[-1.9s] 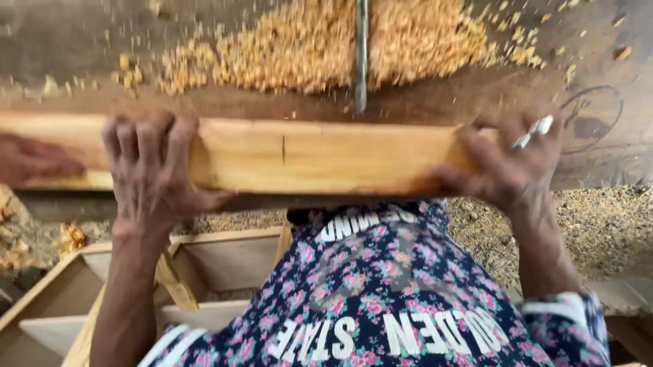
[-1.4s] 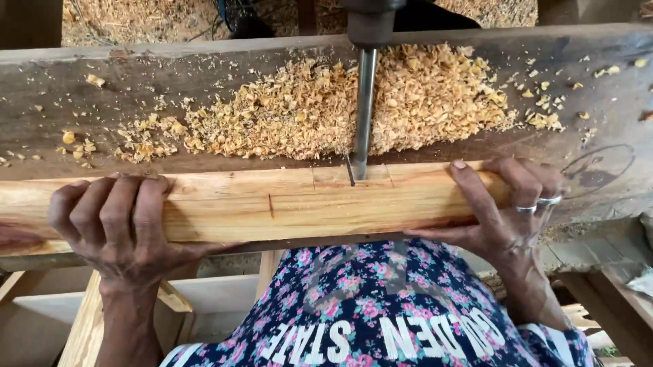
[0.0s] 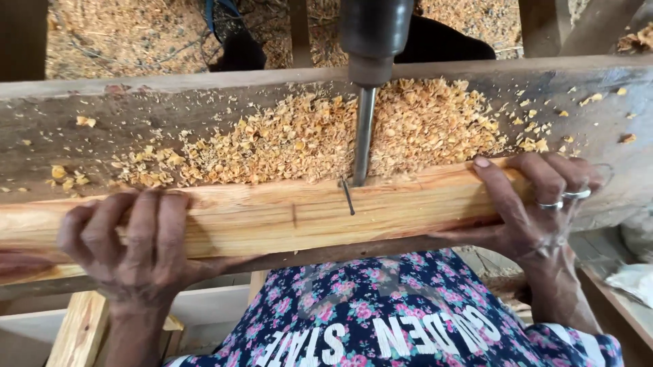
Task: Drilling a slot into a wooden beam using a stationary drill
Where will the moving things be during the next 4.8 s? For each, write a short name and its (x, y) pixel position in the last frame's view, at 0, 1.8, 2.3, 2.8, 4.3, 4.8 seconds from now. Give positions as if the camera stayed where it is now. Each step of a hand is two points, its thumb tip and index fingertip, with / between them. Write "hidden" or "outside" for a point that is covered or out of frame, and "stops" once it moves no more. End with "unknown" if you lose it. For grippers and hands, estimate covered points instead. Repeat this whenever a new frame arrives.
long wooden beam with a reddish patch: (276, 217) (340, 239) (412, 272) (365, 211) (383, 237) (363, 206)
left hand: (250, 259)/(177, 198) (187, 334)/(194, 322) outside/(338, 365) outside (196, 256)/(162, 250) unknown
right hand: (430, 239)/(483, 164) (651, 276)/outside unknown

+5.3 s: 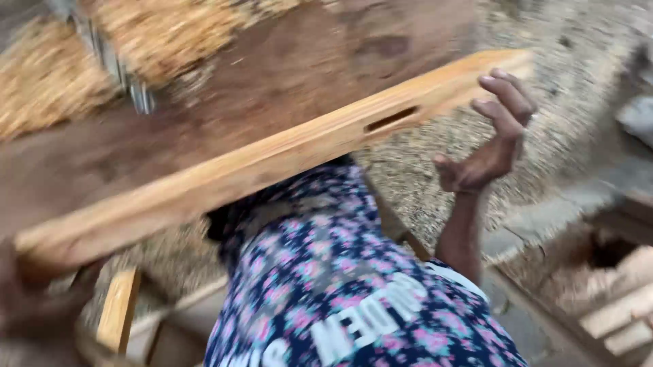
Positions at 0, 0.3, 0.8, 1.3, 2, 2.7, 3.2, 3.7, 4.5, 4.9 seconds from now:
long wooden beam with a reddish patch: (265, 163) (208, 186) (241, 177) (259, 139) (259, 139) (259, 139) (259, 139) (259, 139) (177, 175) (188, 177)
right hand: (441, 163)/(477, 110) (359, 151)/(362, 111) (569, 114)/(520, 59) (442, 130)/(508, 116) (373, 130)/(411, 92) (333, 165)/(369, 131) (279, 183)/(270, 147) (270, 182)/(263, 153) (259, 165)/(271, 90) (250, 158)/(265, 75)

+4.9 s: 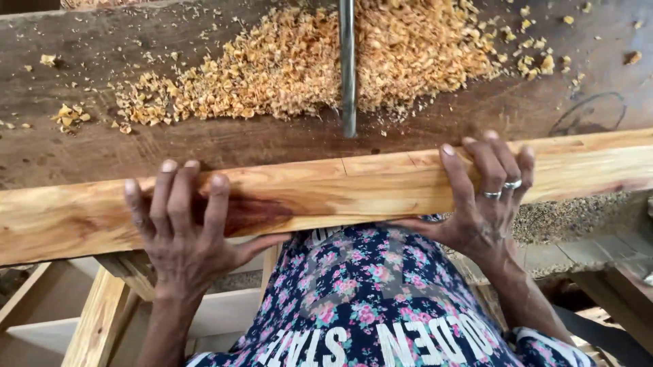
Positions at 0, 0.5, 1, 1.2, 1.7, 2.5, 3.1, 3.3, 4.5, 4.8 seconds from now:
long wooden beam with a reddish patch: (301, 194) (303, 186) (303, 183) (302, 183) (304, 181) (303, 178) (302, 174) (302, 171) (303, 162) (304, 157)
left hand: (283, 234)/(210, 173) (273, 210)/(207, 164) (247, 204)/(203, 154) (244, 197)/(204, 153) (240, 198)/(202, 150) (202, 151)/(202, 148) (198, 143)/(199, 141) (195, 138)/(198, 137) (187, 135)/(193, 123) (223, 158)/(190, 121)
right hand: (391, 220)/(445, 149) (403, 191)/(454, 124) (401, 182)/(456, 122) (401, 181)/(457, 120) (405, 178)/(457, 116) (405, 172)/(458, 111) (406, 174)/(458, 105) (403, 175)/(459, 99) (423, 145)/(461, 80) (419, 155)/(465, 81)

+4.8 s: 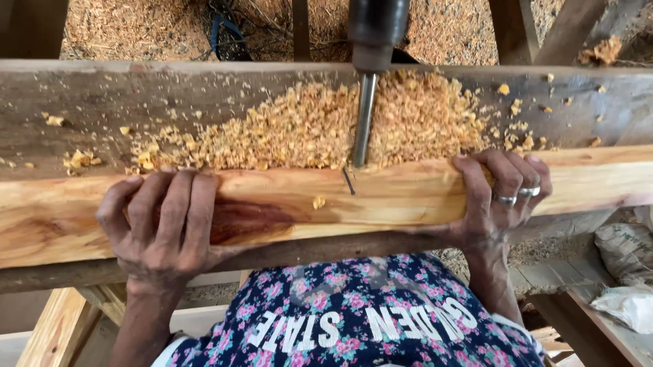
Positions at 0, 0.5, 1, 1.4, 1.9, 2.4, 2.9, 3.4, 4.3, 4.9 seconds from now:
long wooden beam with a reddish patch: (306, 204) (309, 219) (302, 232) (300, 223) (299, 222) (300, 217) (300, 212) (300, 204) (308, 232) (307, 221)
left hand: (240, 218)/(208, 177) (279, 251)/(213, 194) (267, 258)/(212, 216) (232, 229)/(206, 203) (213, 209)/(204, 199) (215, 221)/(203, 193) (210, 206)/(201, 188) (220, 216)/(198, 180) (229, 220)/(212, 205) (256, 247)/(212, 199)
right hand: (420, 224)/(461, 160) (397, 239)/(455, 180) (390, 253)/(441, 192) (389, 243)/(441, 184) (394, 237)/(441, 182) (388, 236)/(442, 180) (395, 232)/(447, 171) (396, 231)/(449, 160) (391, 252)/(441, 195) (396, 244)/(445, 184)

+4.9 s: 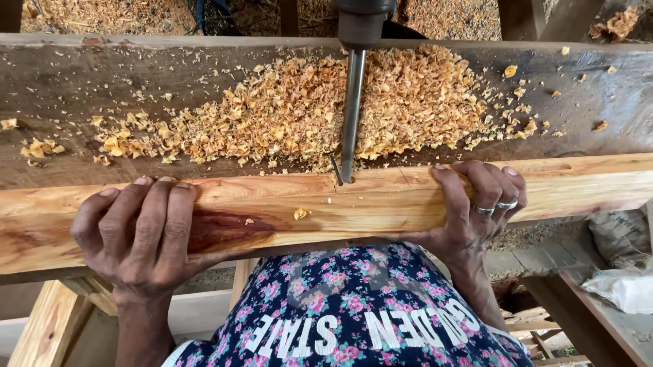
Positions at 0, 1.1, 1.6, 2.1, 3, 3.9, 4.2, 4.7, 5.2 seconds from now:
long wooden beam with a reddish patch: (292, 210) (288, 199) (284, 195) (289, 209) (291, 192) (290, 200) (287, 193) (283, 195) (285, 229)
left hand: (237, 239)/(188, 188) (176, 190)/(178, 172) (183, 185)/(172, 168) (212, 228)/(184, 185) (201, 193)/(178, 168) (193, 178)/(180, 171) (193, 195)/(173, 165) (185, 186)/(166, 166) (272, 276)/(215, 204)
right hand: (387, 234)/(440, 170) (388, 219)/(446, 151) (385, 225)/(446, 147) (388, 236)/(438, 173) (385, 219)/(453, 152) (382, 224)/(448, 159) (387, 219)/(443, 150) (383, 217)/(446, 149) (368, 257)/(424, 194)

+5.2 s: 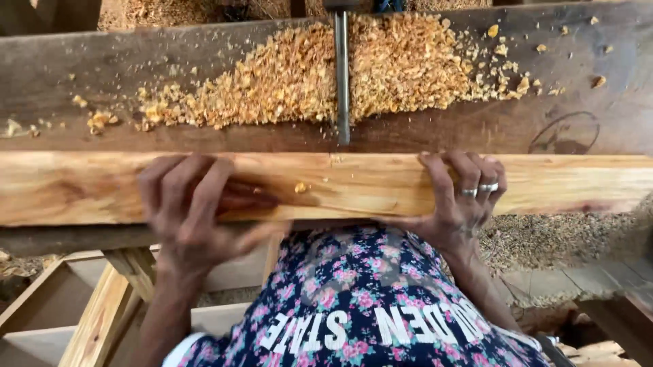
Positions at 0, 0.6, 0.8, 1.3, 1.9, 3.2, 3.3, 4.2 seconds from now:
long wooden beam with a reddish patch: (296, 187) (298, 188) (300, 188) (291, 177) (290, 174) (288, 167) (288, 165) (283, 147)
left hand: (285, 225)/(235, 158) (276, 165)/(234, 131) (304, 221)/(239, 155) (275, 197)/(229, 160) (272, 195)/(227, 157) (266, 195)/(222, 148) (267, 194)/(222, 146) (212, 130)/(215, 123)
right hand: (377, 219)/(427, 156) (391, 221)/(453, 160) (411, 209)/(468, 153) (414, 186)/(463, 136) (412, 189)/(463, 128) (416, 165)/(460, 119) (414, 166)/(461, 117) (419, 157)/(464, 99)

